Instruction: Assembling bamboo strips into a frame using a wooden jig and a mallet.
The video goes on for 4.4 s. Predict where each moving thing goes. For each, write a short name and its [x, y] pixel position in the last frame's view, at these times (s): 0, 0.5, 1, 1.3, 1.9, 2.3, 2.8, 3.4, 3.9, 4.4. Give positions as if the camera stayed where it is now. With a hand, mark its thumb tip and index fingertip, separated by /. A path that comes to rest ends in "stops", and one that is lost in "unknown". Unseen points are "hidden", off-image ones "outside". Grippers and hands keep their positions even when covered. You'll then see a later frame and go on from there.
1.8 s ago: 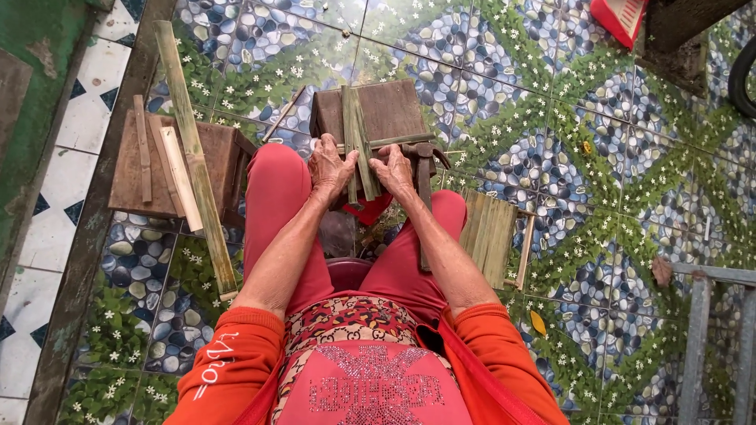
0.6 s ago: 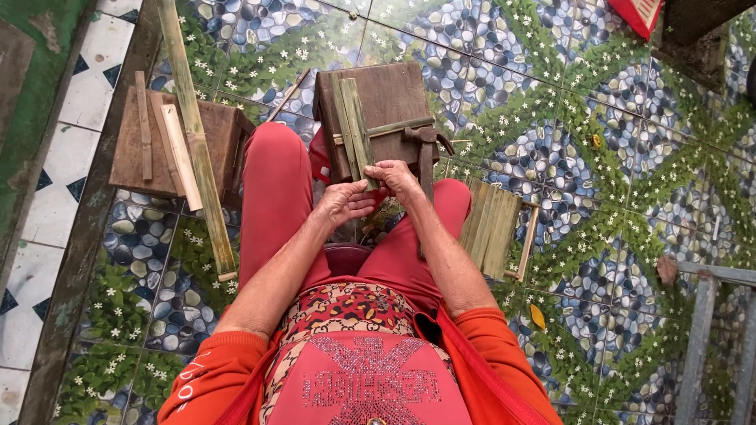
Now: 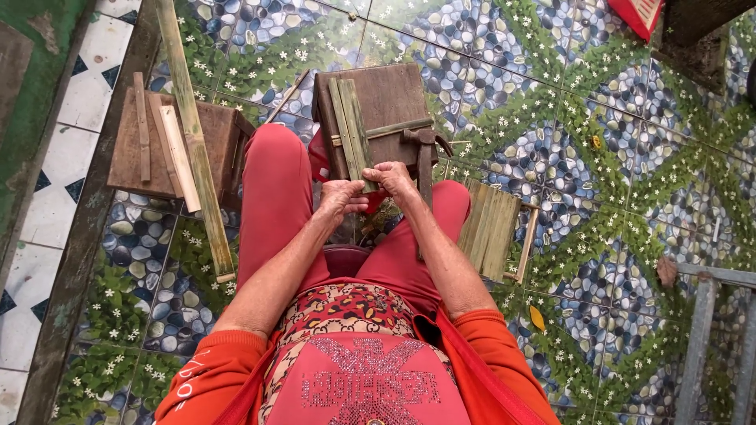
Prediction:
claw hammer: [424, 168] [424, 168] [424, 168] [424, 168] [424, 168] [424, 168] [424, 168] [426, 174] [406, 163] [389, 151]
short green bamboo strip: [357, 131] [356, 130] [355, 130] [355, 130] [354, 130] [354, 131] [354, 131] [356, 130] [355, 130] [363, 114]
right hand: [359, 173]/[370, 172] [360, 171]/[369, 173] [360, 172]/[368, 173] [360, 173]/[369, 171] [363, 174]/[370, 171] [364, 173]/[371, 171] [363, 174]/[371, 169] [414, 195]/[422, 194] [410, 193]/[413, 166] [408, 178]/[401, 146]

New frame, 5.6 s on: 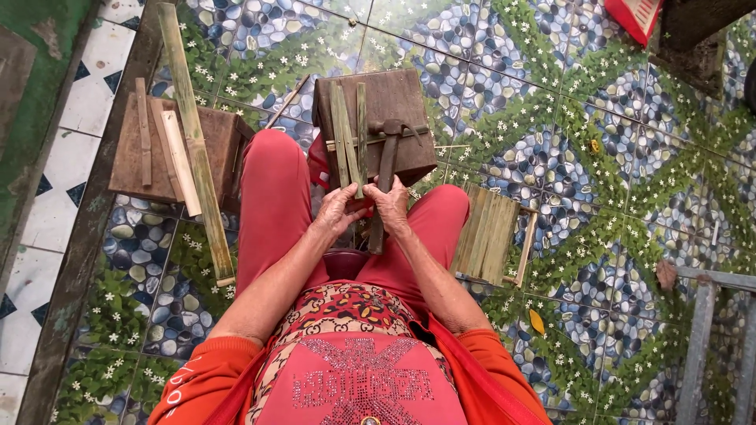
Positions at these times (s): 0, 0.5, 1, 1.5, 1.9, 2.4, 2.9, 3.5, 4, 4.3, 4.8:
claw hammer: [386, 165] [412, 181] [436, 195] [453, 185] [439, 172] [434, 171] [432, 173] [435, 169] [431, 170] [457, 179] [461, 188]
short green bamboo strip: [361, 136] [384, 147] [391, 134] [410, 145] [400, 137] [410, 135] hidden hidden hidden [393, 146] [406, 141]
partly assembled bamboo slat frame: [343, 138] [409, 98] stops
left hand: [359, 182]/[357, 186] [379, 213]/[374, 210] [368, 173]/[365, 172] [388, 148]/[380, 151] [388, 124]/[383, 123] [398, 136]/[396, 128] [403, 138]/[401, 130] [399, 128]/[400, 123] [408, 132]/[395, 122] [368, 149]/[361, 146] [382, 157]/[381, 151]
right hand: [362, 186]/[375, 179] [383, 198]/[396, 192] [414, 211]/[420, 211] [444, 211]/[450, 208] [429, 197]/[433, 203] [429, 203]/[441, 190] [431, 207]/[440, 193] [433, 202]/[444, 186] [429, 203]/[439, 189] [445, 210]/[452, 204] [448, 216]/[459, 206]

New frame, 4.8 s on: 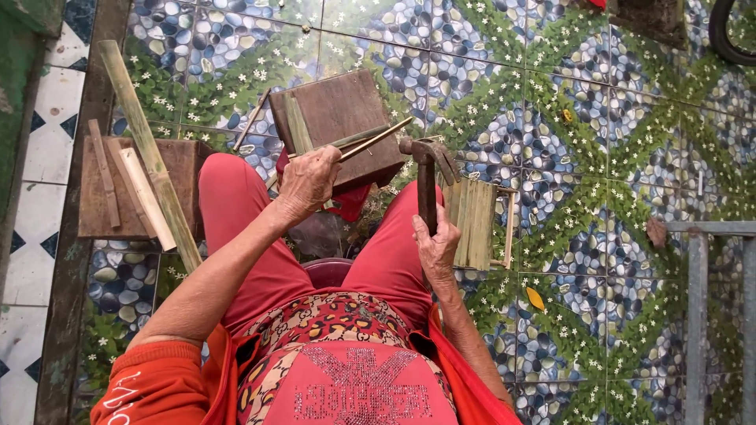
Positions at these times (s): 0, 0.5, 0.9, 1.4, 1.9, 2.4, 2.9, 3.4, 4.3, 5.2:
claw hammer: [426, 184] [398, 185] [381, 175] [396, 190] [390, 214] [396, 208] [393, 210] [391, 208] [416, 191] [360, 126]
short green bamboo strip: [360, 148] [347, 153] [343, 146] [356, 161] [353, 175] [354, 175] [354, 175] [356, 168] [324, 145] [303, 151]
left hand: [339, 167]/[337, 161] [330, 149]/[327, 147] [330, 145]/[331, 143] [340, 177]/[341, 170] [339, 202]/[349, 191] [342, 199]/[351, 191] [340, 199]/[352, 188] [335, 194]/[344, 181] [300, 190]/[306, 180] [316, 193]/[311, 183]
right hand: [415, 215]/[425, 204] [394, 217]/[401, 202] [382, 206]/[390, 189] [399, 224]/[405, 207] [394, 246]/[399, 229] [402, 245]/[407, 227] [399, 243]/[403, 225] [398, 238]/[403, 221] [403, 209]/[403, 206] [346, 143]/[355, 150]

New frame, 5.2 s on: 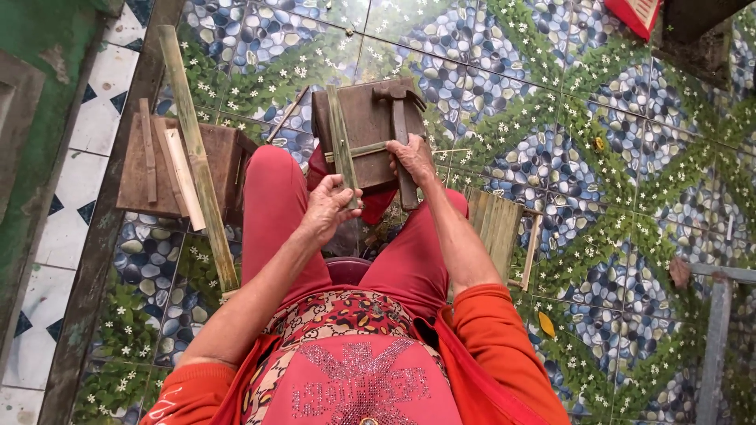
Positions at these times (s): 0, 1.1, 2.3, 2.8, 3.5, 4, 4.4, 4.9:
short green bamboo strip: [343, 148] [363, 140] [354, 148] [355, 150] [355, 141] [350, 145] stops
left hand: [350, 190]/[346, 180] [340, 184]/[342, 173] [347, 190]/[336, 167] [355, 189]/[336, 166] [354, 188]/[336, 158] stops
right hand: [384, 145]/[392, 152] [363, 163]/[362, 165] [364, 174]/[365, 160] [362, 178]/[365, 161] [360, 176]/[361, 155] [356, 156]/[357, 144] [356, 151]/[357, 144] [352, 149]/[352, 147]

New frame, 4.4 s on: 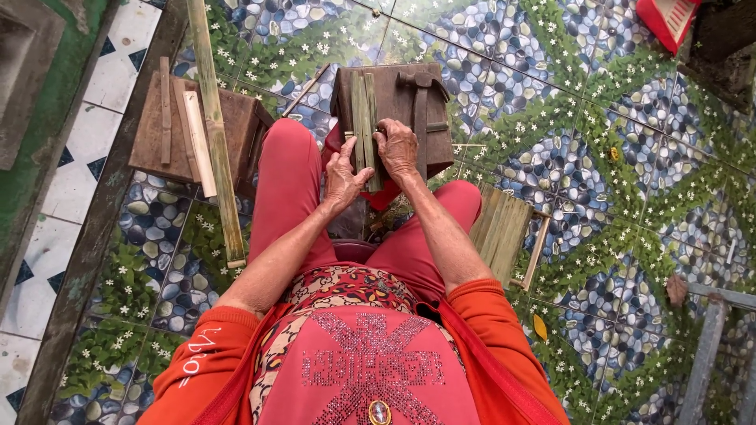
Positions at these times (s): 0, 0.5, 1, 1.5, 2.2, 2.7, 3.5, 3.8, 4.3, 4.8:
left hand: [371, 170]/[355, 136] [370, 172]/[355, 137] [370, 172]/[355, 136] [371, 172]/[355, 138] [372, 174]/[376, 160] [385, 199]/[375, 158] [386, 195]/[385, 161] [385, 174]/[383, 161] [385, 173]/[380, 149] [387, 171]/[379, 149]

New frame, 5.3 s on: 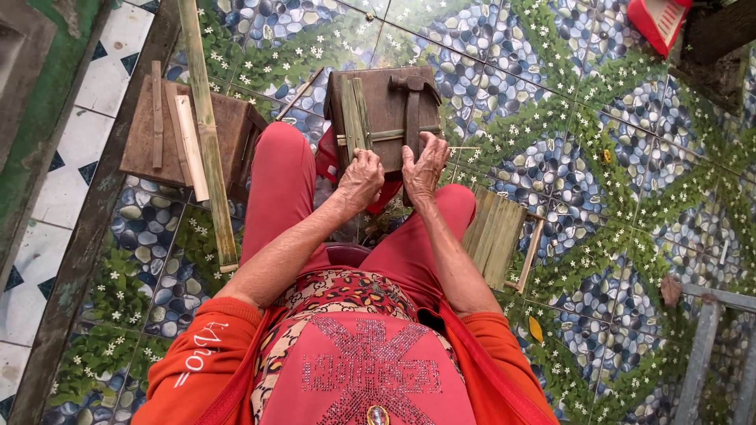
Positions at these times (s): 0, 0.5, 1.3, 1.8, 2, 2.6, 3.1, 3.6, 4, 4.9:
claw hammer: [412, 118] [412, 118] [412, 118] [412, 118] [412, 118] [412, 118] [412, 118] [412, 118] [415, 121] [394, 159]
left hand: [375, 180]/[374, 161] [374, 184]/[373, 161] [373, 196]/[377, 159] [368, 197]/[376, 161] [370, 198]/[376, 161] [371, 189]/[374, 164] stops
right hand: [405, 148]/[421, 135] [382, 178]/[383, 173] [376, 179]/[378, 173] [376, 179]/[378, 174] [376, 178]/[377, 173] [375, 179]/[375, 173] [371, 179]/[376, 176] [370, 177]/[374, 177] [406, 154]/[428, 150] [397, 196]/[406, 186]

